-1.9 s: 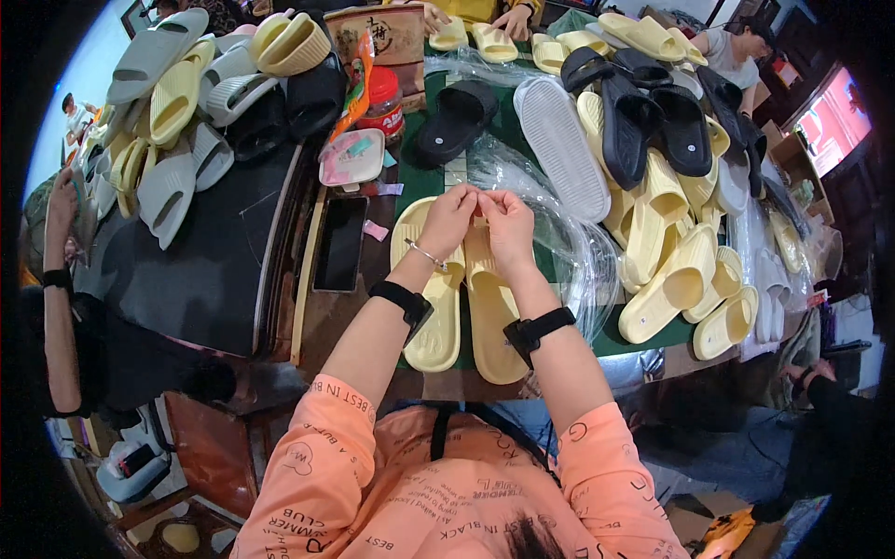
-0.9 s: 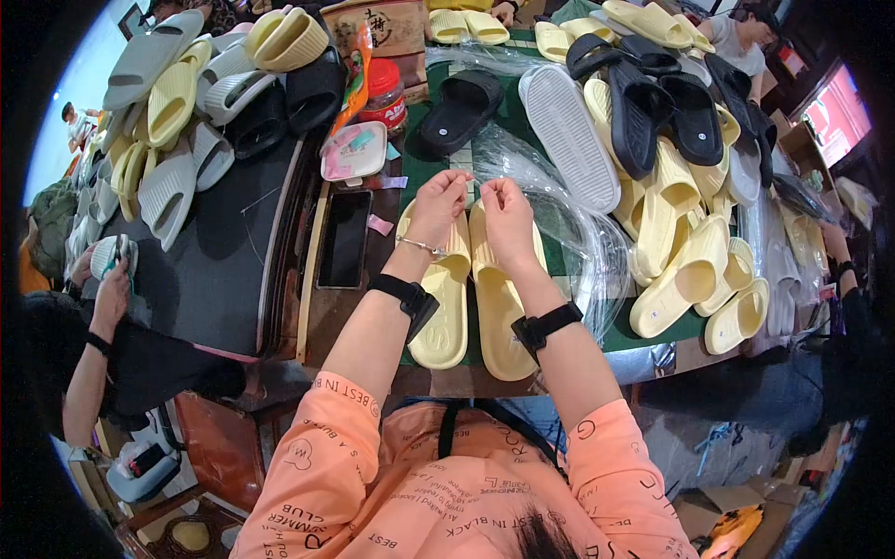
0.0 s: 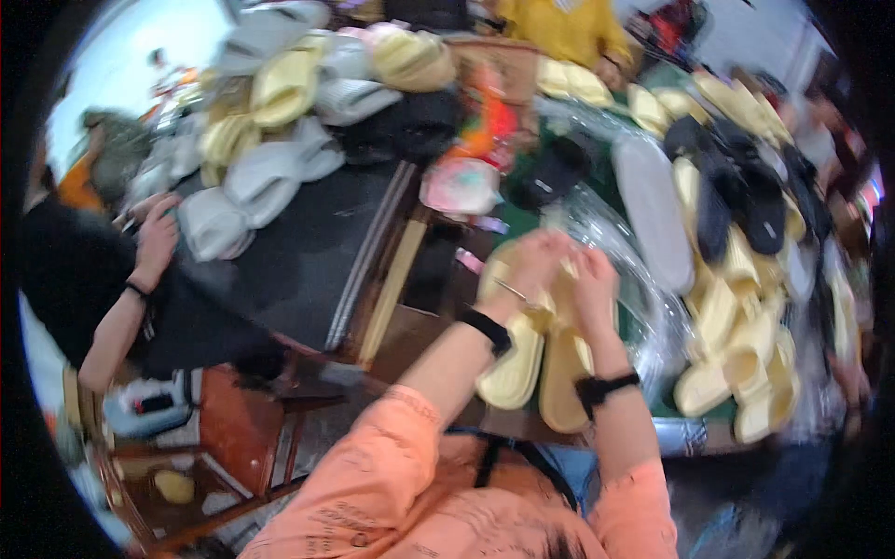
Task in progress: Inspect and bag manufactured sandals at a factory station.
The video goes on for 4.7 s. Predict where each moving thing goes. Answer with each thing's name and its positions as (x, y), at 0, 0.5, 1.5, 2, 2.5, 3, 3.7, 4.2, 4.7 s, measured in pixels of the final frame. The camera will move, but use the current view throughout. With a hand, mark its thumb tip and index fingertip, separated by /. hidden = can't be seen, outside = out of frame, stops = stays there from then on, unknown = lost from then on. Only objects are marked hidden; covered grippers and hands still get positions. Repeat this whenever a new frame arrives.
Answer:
pair of yellow sandals: (540, 342) (540, 342) (691, 231) hidden hidden hidden hidden hidden hidden
light gray ribbed sandal: (214, 228) (214, 228) (214, 228) (214, 228) (218, 250) (403, 362) (449, 363) (509, 313) (538, 338)
light gray ribbed sandal: hidden hidden hidden (177, 222) (185, 221) (409, 182) (654, 307) (591, 343) (595, 338)
left hand: (566, 245)/(567, 245) (575, 247)/(577, 248) (468, 248)/(480, 233) (255, 274)/(234, 275) (239, 269)/(240, 262) (387, 425)/(398, 384) (466, 259)/(482, 237) (530, 226)/(534, 217) (637, 360)/(644, 354)
right hand: (576, 253)/(575, 253) (580, 250)/(577, 254) (686, 265)/(695, 248) (802, 236)/(807, 233) (798, 274)/(811, 256) (584, 387)/(574, 297) (669, 344)/(667, 322) (598, 349)/(599, 336) (656, 387)/(654, 393)

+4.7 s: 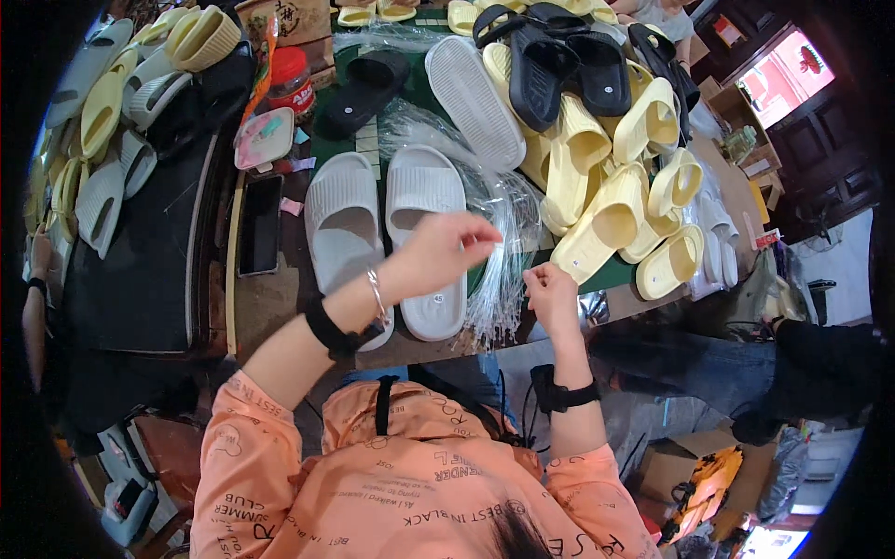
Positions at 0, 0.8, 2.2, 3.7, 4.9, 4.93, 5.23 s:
thin clear plastic tie: hidden (542, 270) (393, 310) (398, 164) (397, 145) stops
left hand: (483, 245)/(491, 237) (523, 285)/(528, 269) (362, 351)/(358, 352) (384, 154)/(385, 159) (385, 139)/(394, 143) (384, 139)/(393, 144) (378, 142)/(387, 143)
right hand: (529, 271)/(532, 278) (558, 257)/(561, 273) (430, 304)/(419, 295) (474, 317)/(465, 307) (402, 157)/(405, 155) (399, 142)/(400, 141) (399, 151)/(397, 154)

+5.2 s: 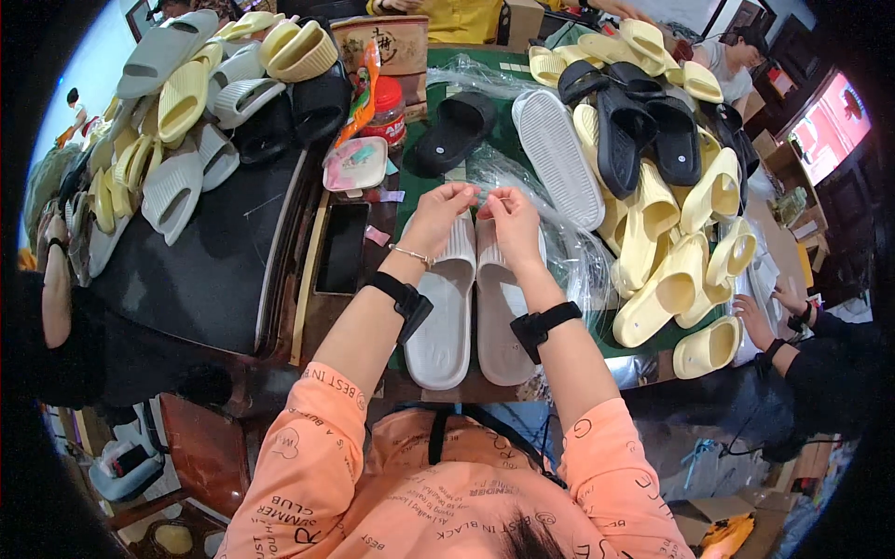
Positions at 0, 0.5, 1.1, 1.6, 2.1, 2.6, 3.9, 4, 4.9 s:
light gray ribbed sandal: (442, 296) (442, 296) (442, 296) (442, 296) (442, 296) (442, 296) (442, 296) (442, 296) (448, 263)
light gray ribbed sandal: (503, 296) (503, 296) (503, 296) (503, 296) (503, 296) (503, 296) (503, 296) (503, 296) (529, 248)
left hand: (469, 187)/(476, 189) (463, 189)/(471, 188) (467, 192)/(471, 188) (468, 194)/(470, 189) (467, 193)/(470, 189) (469, 193)/(471, 192) (473, 197)/(475, 202) (474, 198)/(476, 204) (370, 154)/(384, 136)
right hand: (488, 199)/(484, 201) (483, 201)/(483, 205) (482, 203)/(483, 207) (482, 204)/(482, 208) (481, 204)/(482, 209) (483, 202)/(483, 204) (481, 203)/(481, 204) (481, 204)/(480, 204) (439, 276)/(455, 248)

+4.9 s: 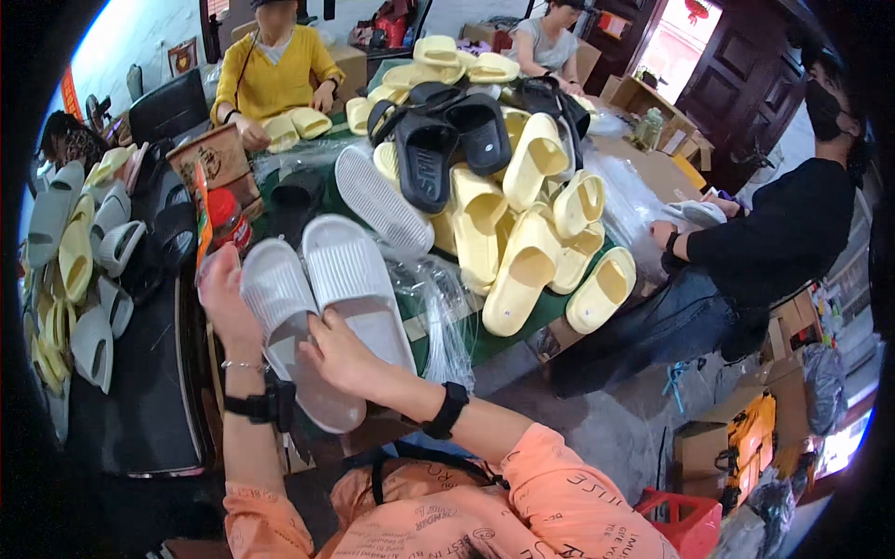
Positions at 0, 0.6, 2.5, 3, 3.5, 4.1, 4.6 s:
light gray ribbed sandal: (296, 333) (534, 110) (510, 117) stops
light gray ribbed sandal: (357, 293) (582, 133) (569, 150) stops
pale gray slide sandal: (62, 196) (62, 196) (100, 203) (323, 286) (291, 383) (324, 360) (307, 365)
pale gray slide sandal: (43, 238) (43, 238) (111, 102) (398, 228) (375, 316) (373, 342) (366, 342)
left hand: (219, 265)/(226, 245) (152, 343)/(162, 329) (98, 268)/(104, 252) (274, 331)/(290, 328) (257, 297)/(269, 296) (282, 294)/(285, 291) (369, 372)/(374, 366)
right hand: (307, 345)/(311, 317) (541, 110)/(546, 98) (388, 361)/(359, 193) (410, 270)/(395, 228) (415, 269)/(369, 280) (391, 302)/(379, 298) (481, 338)/(495, 340)

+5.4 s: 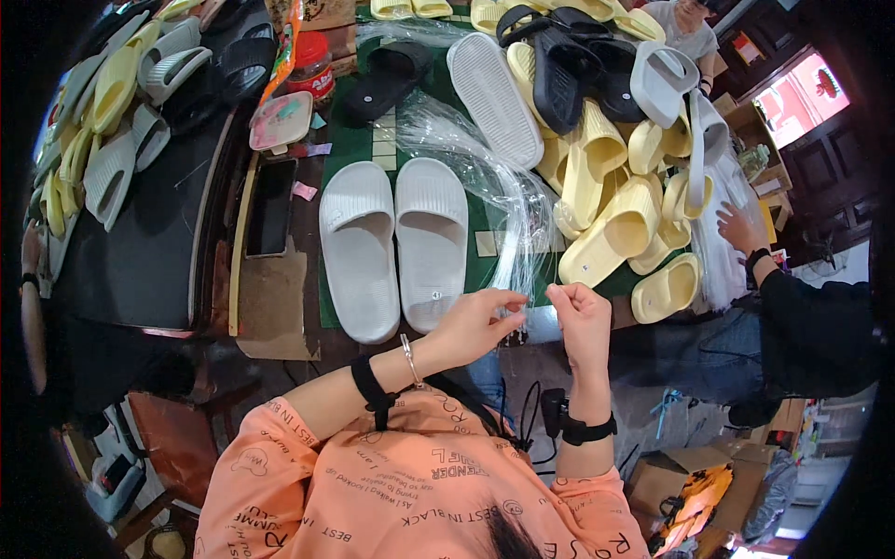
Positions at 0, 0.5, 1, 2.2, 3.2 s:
thin clear plastic tie: (538, 296) (527, 353) (377, 309) (385, 175) (414, 176)
left hand: (521, 316)/(523, 309) (477, 448)/(473, 435) (356, 334)/(360, 334) (369, 159)/(372, 172) (420, 155)/(419, 163)
right hand: (551, 290)/(549, 300) (540, 221)/(540, 231) (399, 323)/(394, 307) (441, 277)/(439, 275) (402, 233)/(414, 225)

